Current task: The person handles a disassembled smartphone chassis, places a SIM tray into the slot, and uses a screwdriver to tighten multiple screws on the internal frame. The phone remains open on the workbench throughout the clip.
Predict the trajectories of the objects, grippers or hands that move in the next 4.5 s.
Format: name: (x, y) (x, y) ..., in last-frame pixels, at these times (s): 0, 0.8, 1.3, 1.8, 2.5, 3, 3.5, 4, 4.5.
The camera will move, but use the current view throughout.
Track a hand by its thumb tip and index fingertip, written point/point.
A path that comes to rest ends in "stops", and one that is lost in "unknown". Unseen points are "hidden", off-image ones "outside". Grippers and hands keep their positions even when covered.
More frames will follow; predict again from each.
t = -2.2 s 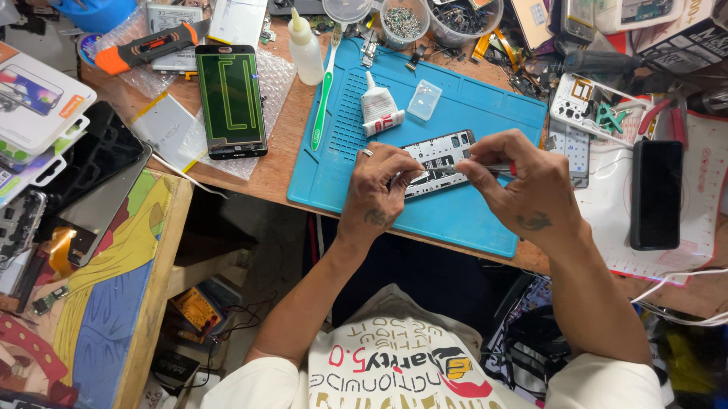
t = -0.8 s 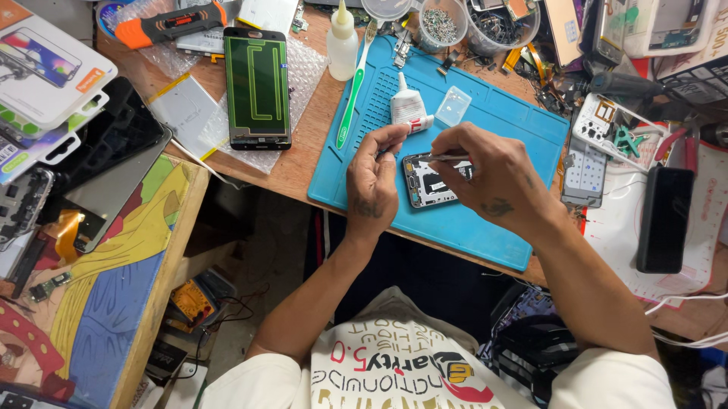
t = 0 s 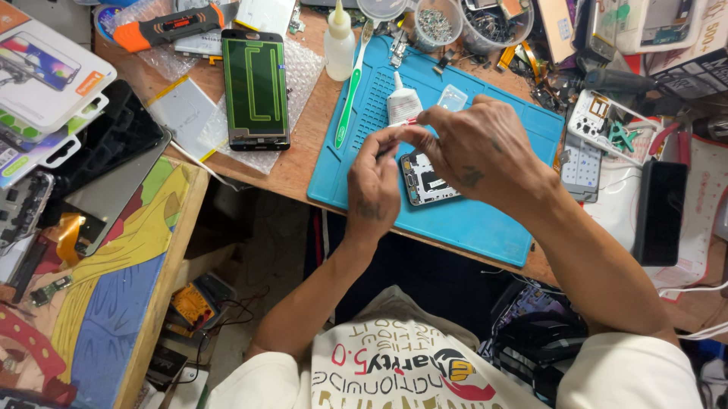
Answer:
open smartphone chassis: (438, 180) (440, 184) (460, 178) (471, 178) (455, 180) (455, 180) (455, 180) (458, 178) (458, 174)
silver screwdriver with red cap: (419, 127) (417, 142) (531, 92) (532, 95) (478, 180) (477, 182) (475, 187) (469, 209) (448, 208)
left hand: (392, 153)/(405, 121) (431, 202)/(405, 133) (436, 207)/(408, 139) (444, 208)/(409, 144) (425, 192)/(414, 173) (415, 190)/(412, 185) (419, 201)/(419, 174) (411, 193)/(412, 162) (410, 192)/(412, 165)
right hand: (406, 142)/(417, 128) (413, 155)/(424, 131) (513, 93)/(532, 86) (520, 89)/(539, 85) (464, 183)/(487, 173) (462, 184)/(483, 173) (456, 191)/(478, 176) (450, 217)/(463, 203) (427, 218)/(441, 189)

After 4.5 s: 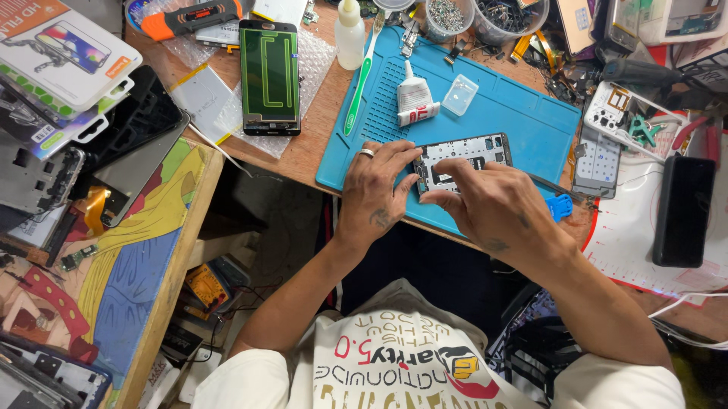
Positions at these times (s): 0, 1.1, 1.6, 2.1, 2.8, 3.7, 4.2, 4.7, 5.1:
silver screwdriver with red cap: (449, 192) (435, 181) (490, 158) (526, 78) (485, 161) (474, 173) (474, 167) (471, 146) (458, 141)
left hand: (416, 179)/(418, 152) (415, 175)/(417, 150) (417, 179)/(418, 148) (418, 171)/(420, 133) (420, 172)/(418, 158) (417, 181)/(414, 176) (428, 207)/(412, 138) (431, 208)/(418, 136) (432, 207)/(418, 137)
right hand: (428, 202)/(443, 173) (430, 191)/(427, 175) (470, 163)/(482, 151) (515, 78)/(531, 79) (471, 166)/(492, 158) (456, 177)/(475, 167) (453, 172)/(470, 159) (454, 150)/(473, 139) (445, 149)/(459, 135)

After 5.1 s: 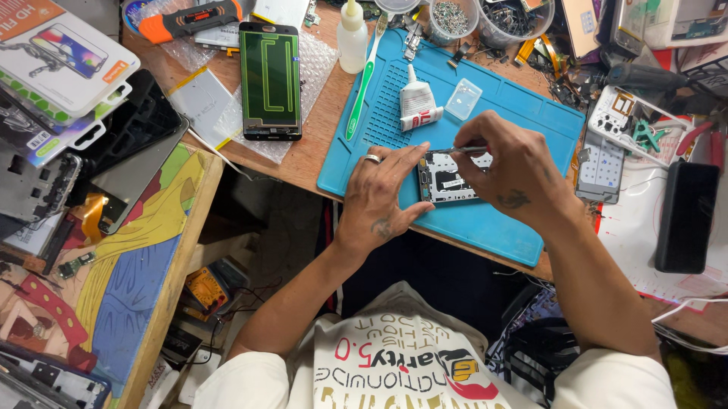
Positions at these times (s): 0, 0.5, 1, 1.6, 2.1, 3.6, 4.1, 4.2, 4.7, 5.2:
open smartphone chassis: (457, 176) (456, 176) (456, 178) (471, 182) (479, 176) (472, 186) (472, 186) (472, 186) (472, 186) (462, 180)
silver screwdriver with red cap: (466, 150) (451, 142) (445, 139) (559, 103) (526, 106) (527, 112) stops
metal tweezers: (548, 189) (548, 189) (548, 189) (548, 189) (548, 189) (614, 247) (595, 262) (584, 272) (609, 202) (576, 175)
left hand: (438, 214)/(424, 143) (437, 213)/(425, 143) (434, 211)/(426, 144) (437, 217)/(427, 147) (462, 213)/(459, 146) (548, 218)/(553, 213) (567, 256)/(562, 247) (563, 265)/(552, 262) (521, 283)/(518, 280) (450, 219)/(443, 192)
right hand: (452, 157)/(466, 143) (452, 140)/(465, 139) (443, 140)/(449, 125) (552, 106)/(559, 97) (540, 126)/(546, 117) (595, 246)/(599, 235) (584, 266)/(591, 254) (573, 276)/(579, 264) (601, 209)/(610, 202) (568, 180)/(575, 180)

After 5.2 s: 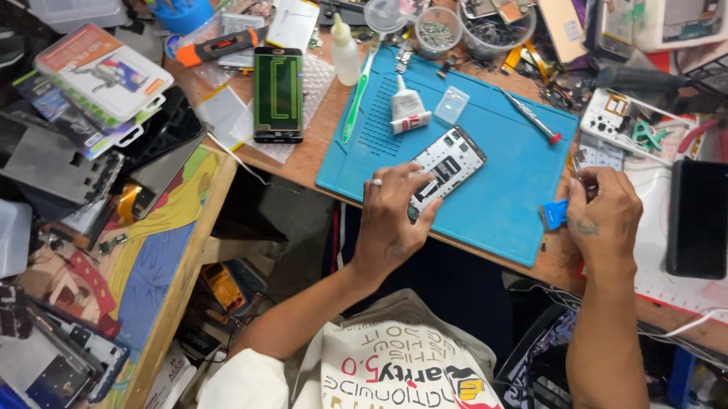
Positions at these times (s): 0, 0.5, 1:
open smartphone chassis: (446, 169) (429, 173) (429, 173)
metal tweezers: (577, 170) (556, 193) (556, 193)
left hand: (435, 206)/(427, 180) (264, 103)/(256, 91) (291, 92)/(250, 65)
right hand: (573, 179)/(581, 179) (460, 195)/(471, 175) (449, 193)/(461, 173)

